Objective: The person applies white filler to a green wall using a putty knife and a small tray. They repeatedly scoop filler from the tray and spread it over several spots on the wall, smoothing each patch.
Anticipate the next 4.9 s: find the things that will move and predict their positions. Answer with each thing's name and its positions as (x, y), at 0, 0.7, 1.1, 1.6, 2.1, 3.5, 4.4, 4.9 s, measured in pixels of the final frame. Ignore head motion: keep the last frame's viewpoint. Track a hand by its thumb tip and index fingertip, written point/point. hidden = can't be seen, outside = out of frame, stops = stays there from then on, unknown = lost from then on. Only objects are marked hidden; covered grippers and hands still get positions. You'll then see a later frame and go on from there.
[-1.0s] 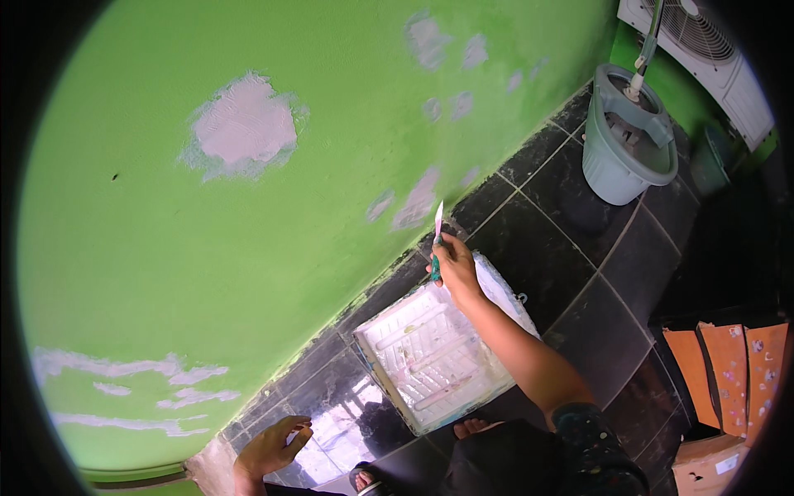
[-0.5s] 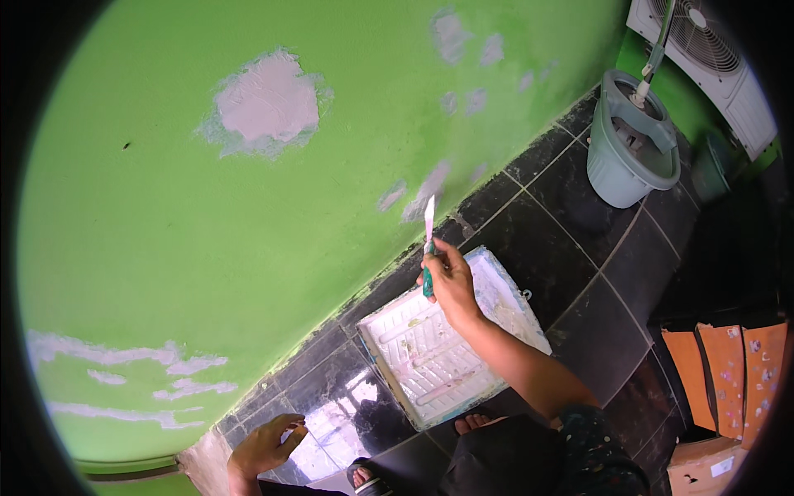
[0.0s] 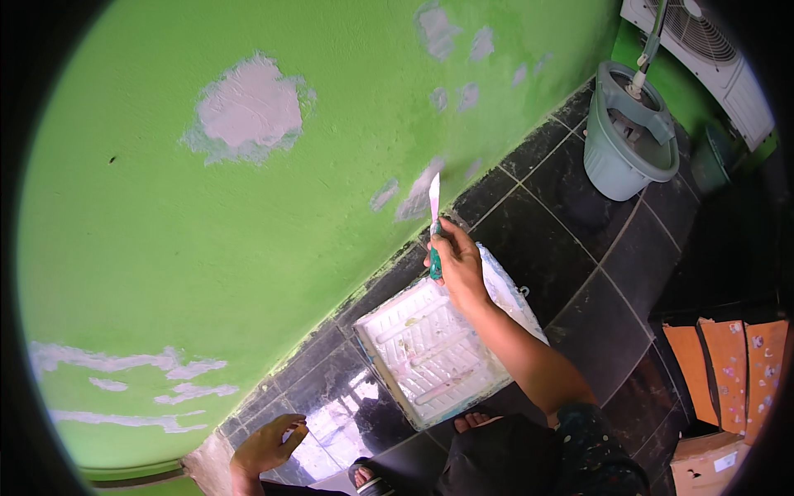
putty knife with green handle: (435, 223) (432, 223) (417, 232) (422, 228) (413, 233) (376, 259) (415, 215) (418, 208)
right hand: (432, 236)/(435, 223) (420, 226)/(433, 217) (406, 243)/(418, 229) (411, 240)/(422, 226) (400, 249)/(411, 233) (364, 285)/(378, 259) (397, 232)/(411, 212) (401, 219)/(417, 203)

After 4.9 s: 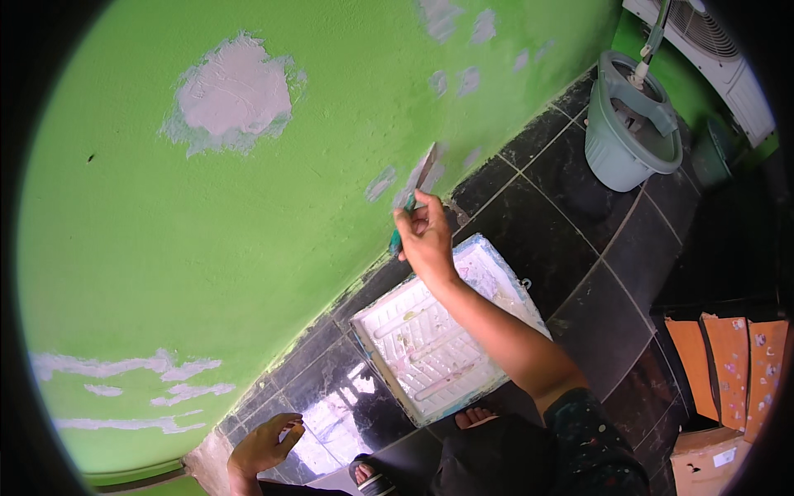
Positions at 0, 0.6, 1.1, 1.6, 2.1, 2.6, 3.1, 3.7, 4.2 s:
putty knife with green handle: (412, 200) (402, 231) (405, 243) (355, 177) (361, 257) (509, 324) (497, 320) (563, 297) (507, 282)
white plastic paint tray: (447, 331) (447, 331) (447, 331) (447, 331) (447, 331) (447, 331) (447, 331) (436, 348) (431, 349)
left hand: (303, 430)/(298, 419) (305, 432)/(300, 420) (327, 458)/(316, 437) (320, 467)/(312, 448) (325, 440)/(320, 417) (364, 419)/(352, 412) (362, 414)/(357, 396) (374, 468)/(383, 443) (367, 442)/(379, 430)
right hand: (395, 212)/(411, 194) (394, 249)/(403, 229) (424, 284)/(418, 246) (364, 223)/(359, 179) (382, 287)/(369, 253) (518, 339)/(517, 325) (511, 327)/(505, 316) (581, 303)/(566, 298) (509, 296)/(527, 297)

